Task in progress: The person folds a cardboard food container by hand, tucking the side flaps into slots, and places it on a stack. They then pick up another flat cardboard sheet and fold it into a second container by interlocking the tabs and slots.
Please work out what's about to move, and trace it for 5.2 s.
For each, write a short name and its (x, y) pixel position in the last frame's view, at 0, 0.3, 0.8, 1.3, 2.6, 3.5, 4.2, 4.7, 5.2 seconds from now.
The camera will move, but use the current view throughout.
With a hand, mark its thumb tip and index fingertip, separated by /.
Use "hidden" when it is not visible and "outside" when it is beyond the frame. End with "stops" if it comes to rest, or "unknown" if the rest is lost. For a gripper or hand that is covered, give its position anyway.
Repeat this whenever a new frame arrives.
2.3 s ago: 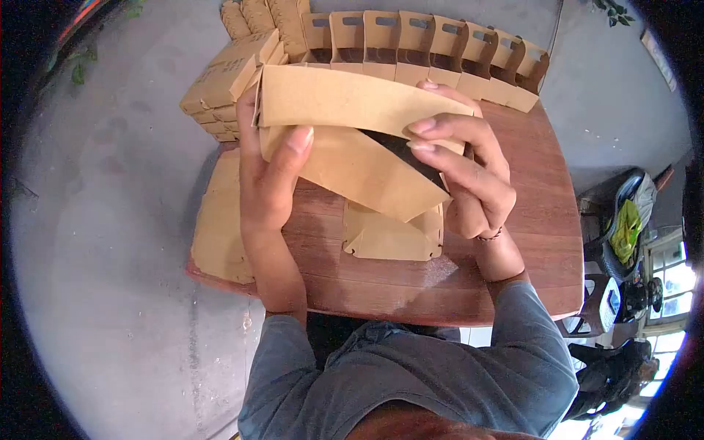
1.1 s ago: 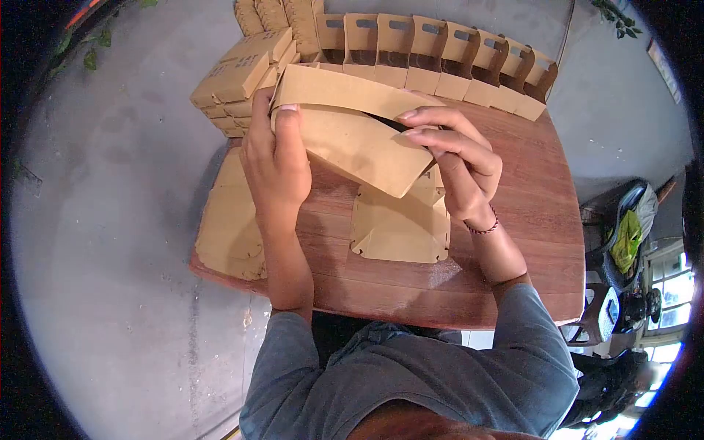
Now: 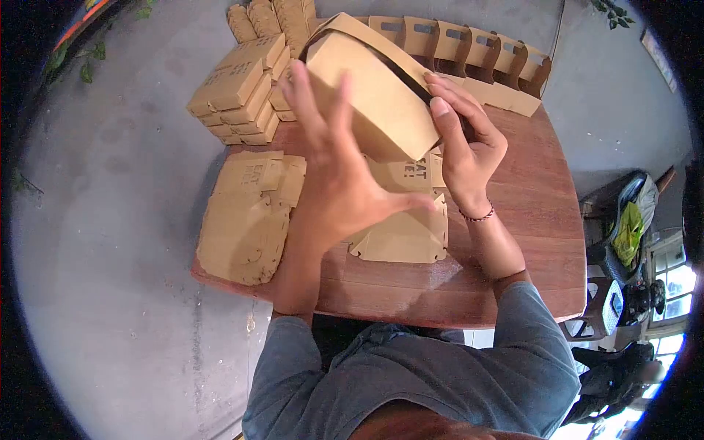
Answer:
brown cardboard food container: (372, 88) (370, 85) (354, 85) (367, 83) (382, 135) (416, 88) (355, 112) (359, 113) (316, 81)
left hand: (435, 197)/(335, 67) (418, 154)/(407, 96) (397, 145)/(393, 96) (403, 163)/(315, 74) (391, 152)/(387, 89) (338, 111)/(311, 85) (308, 100)/(350, 90) (346, 110)/(333, 81) (393, 283)/(392, 204)
right hand: (435, 104)/(432, 87) (437, 109)/(433, 91) (414, 126)/(411, 107) (429, 124)/(427, 106) (400, 159)/(395, 102) (451, 95)/(470, 50) (367, 196)/(347, 187) (379, 132)/(377, 103) (325, 74)/(323, 79)

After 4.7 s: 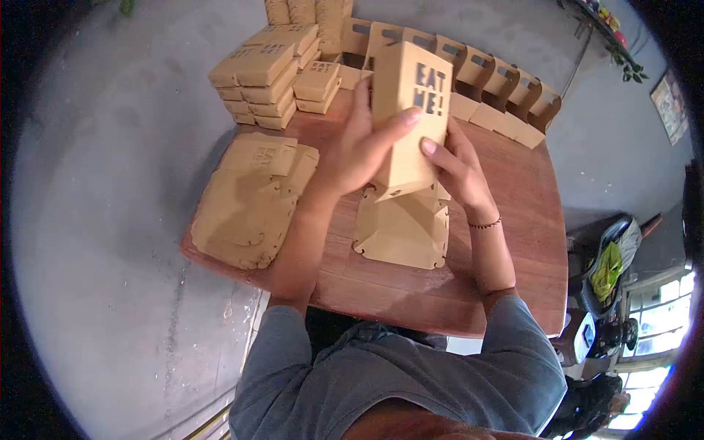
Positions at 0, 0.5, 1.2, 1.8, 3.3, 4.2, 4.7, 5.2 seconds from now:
brown cardboard food container: (410, 115) (348, 78) (312, 68) stops
die-cut cardboard container sheet: (403, 222) (403, 222) (403, 222) (403, 222) (408, 144) (424, 186) (415, 205) (415, 219)
left hand: (417, 110)/(392, 81) (424, 275)/(431, 203) (404, 246)/(403, 164) (383, 219)/(373, 149) (367, 127)/(365, 119) (382, 173)/(374, 163) (393, 183)/(373, 144) (380, 179)/(385, 164)
right hand: (425, 137)/(420, 110) (360, 73)/(355, 77) (316, 63)/(327, 71) (366, 124)/(372, 116) (506, 170)/(489, 157) (406, 230)/(406, 221) (398, 188)/(396, 178) (396, 179)/(394, 176)

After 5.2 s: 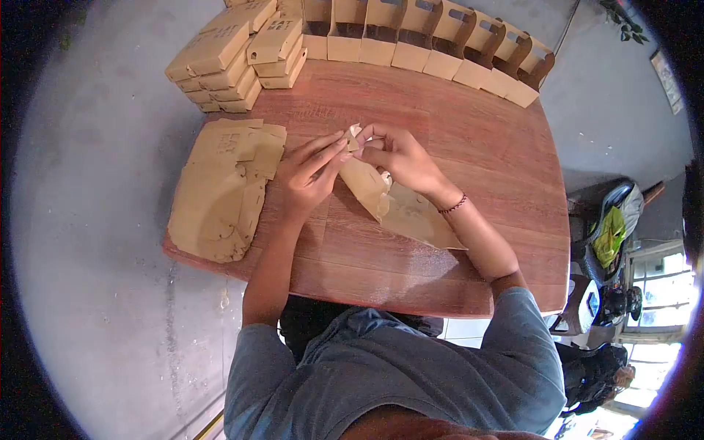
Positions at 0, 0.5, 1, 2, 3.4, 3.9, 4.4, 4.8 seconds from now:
die-cut cardboard container sheet: (385, 196) (389, 213) (390, 215) (384, 215) (382, 179) (379, 163) (371, 160) (363, 161)
left hand: (341, 154)/(342, 136) (335, 160)/(345, 152) (332, 162)/(340, 159) (343, 153)/(330, 132) (345, 164)/(331, 141) (362, 170)/(352, 166) (344, 154)/(337, 150) (340, 156)/(332, 152)
right hand: (358, 152)/(357, 148) (360, 154)/(355, 157) (359, 157)/(350, 158) (362, 162)/(366, 139) (367, 150)/(369, 152) (369, 143)/(367, 146) (361, 153)/(361, 152) (353, 155)/(355, 150)

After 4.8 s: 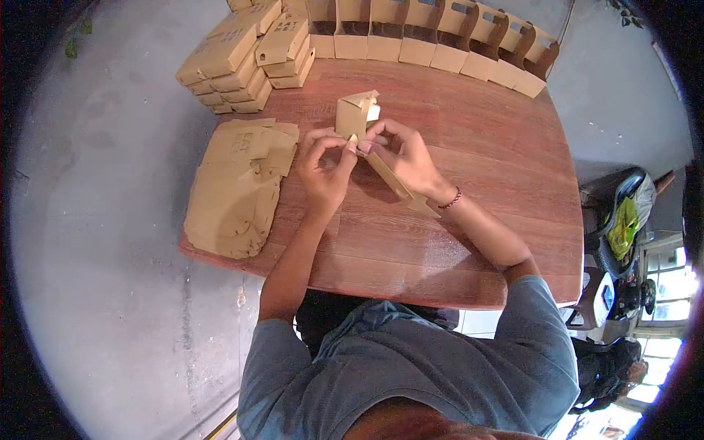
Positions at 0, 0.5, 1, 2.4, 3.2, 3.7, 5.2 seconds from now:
die-cut cardboard container sheet: (374, 154) (377, 161) (371, 152) (369, 178) (359, 178) (371, 206) (383, 148)
left hand: (351, 149)/(343, 146) (353, 145)/(348, 143) (355, 149)/(339, 120) (359, 178)/(349, 144) (359, 184)/(349, 153) (336, 186)/(311, 146) (382, 160)/(373, 137)
right hand: (364, 147)/(366, 142) (365, 150)/(368, 146) (366, 147)/(366, 138) (361, 149)/(357, 159) (359, 160)/(358, 164) (353, 193)/(338, 166) (414, 156)/(414, 149)

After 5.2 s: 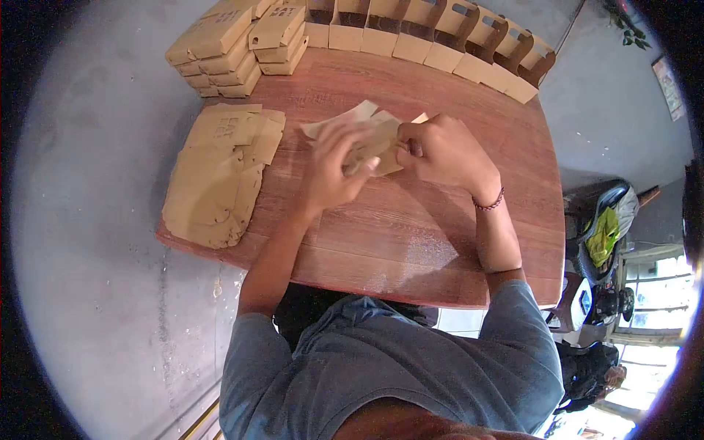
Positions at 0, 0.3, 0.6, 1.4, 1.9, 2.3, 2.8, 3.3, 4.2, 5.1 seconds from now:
die-cut cardboard container sheet: (374, 141) (365, 152) (358, 161) (357, 177) (357, 180) (355, 142) (368, 96) (378, 112) (361, 147) (364, 156)
left hand: (372, 153)/(364, 129) (370, 153)/(367, 144) (351, 140)/(354, 140) (366, 169)/(365, 169) (370, 173)/(372, 167) (371, 180)/(367, 172) (335, 130)/(306, 103) (337, 130)/(334, 118) (332, 137)/(329, 133) (340, 160)/(332, 153)
right hand: (405, 150)/(405, 144) (389, 148)/(393, 136) (369, 141)/(370, 130) (384, 181)/(380, 167) (378, 181)/(376, 163) (385, 187)/(383, 155) (380, 140)/(387, 136) (370, 157)/(374, 150) (356, 149)/(346, 139) (351, 148)/(341, 149)

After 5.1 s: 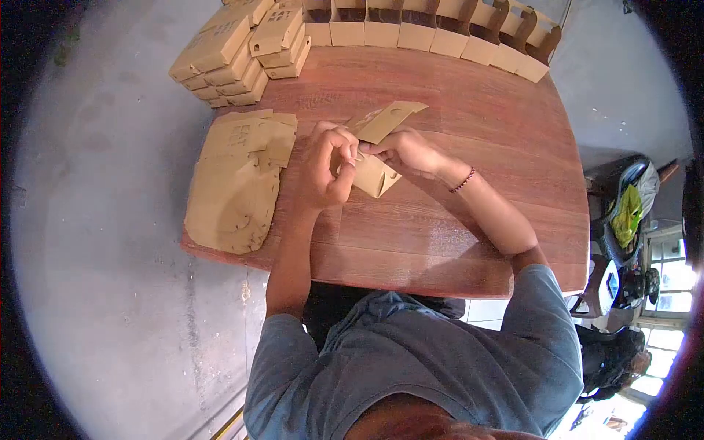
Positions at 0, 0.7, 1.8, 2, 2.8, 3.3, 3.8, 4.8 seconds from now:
die-cut cardboard container sheet: (376, 152) (374, 144) (376, 118) (366, 109) (421, 134) (473, 113) (464, 107) (452, 105)
left hand: (351, 158)/(343, 152) (355, 142)/(336, 144) (341, 131)/(330, 123) (326, 126)/(313, 119) (388, 137)/(369, 107) (445, 96)/(437, 83) (446, 96)/(436, 85) (433, 90)/(415, 91)
right hand: (362, 145)/(353, 146) (361, 131)/(356, 132) (382, 135)/(379, 125) (432, 89)/(412, 98) (424, 94)/(422, 96) (476, 103)/(484, 97) (467, 104)/(472, 98) (451, 97)/(456, 91)

